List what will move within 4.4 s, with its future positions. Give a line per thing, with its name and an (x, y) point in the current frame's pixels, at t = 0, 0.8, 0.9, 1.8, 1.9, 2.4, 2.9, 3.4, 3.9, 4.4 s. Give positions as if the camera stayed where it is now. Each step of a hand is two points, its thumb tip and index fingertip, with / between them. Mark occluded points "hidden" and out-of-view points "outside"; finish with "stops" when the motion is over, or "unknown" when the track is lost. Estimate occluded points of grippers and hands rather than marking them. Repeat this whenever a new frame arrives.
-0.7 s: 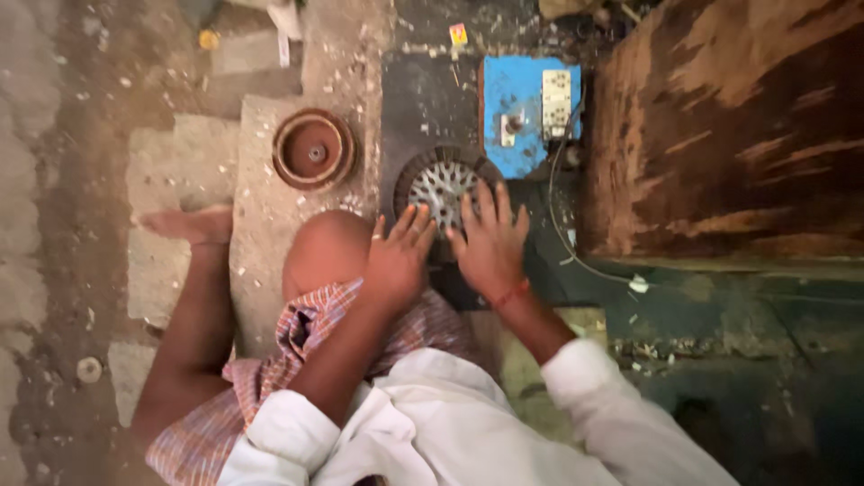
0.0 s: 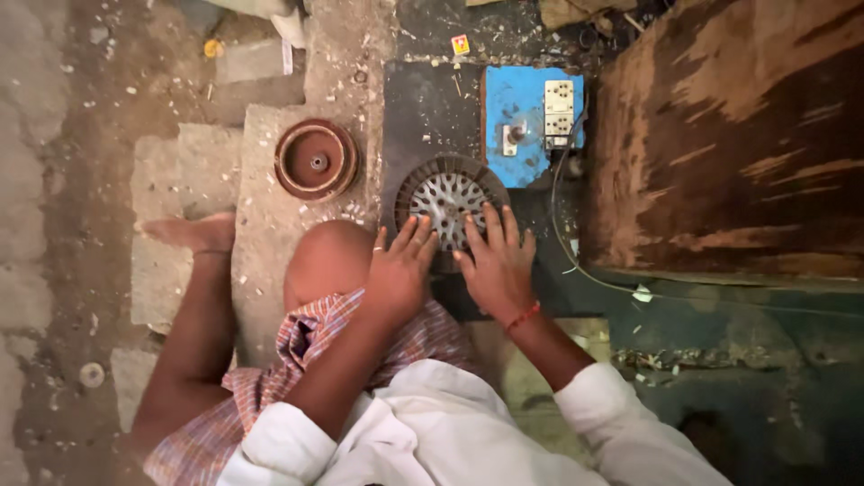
right hand: (456, 252)/(467, 214) (478, 212)/(471, 192) (474, 212)/(468, 197) (479, 218)/(472, 211) (479, 217)/(472, 213) (475, 234)/(472, 217) (472, 241)/(469, 217) (464, 245)/(465, 213) (462, 248)/(473, 217) (454, 247)/(473, 208)

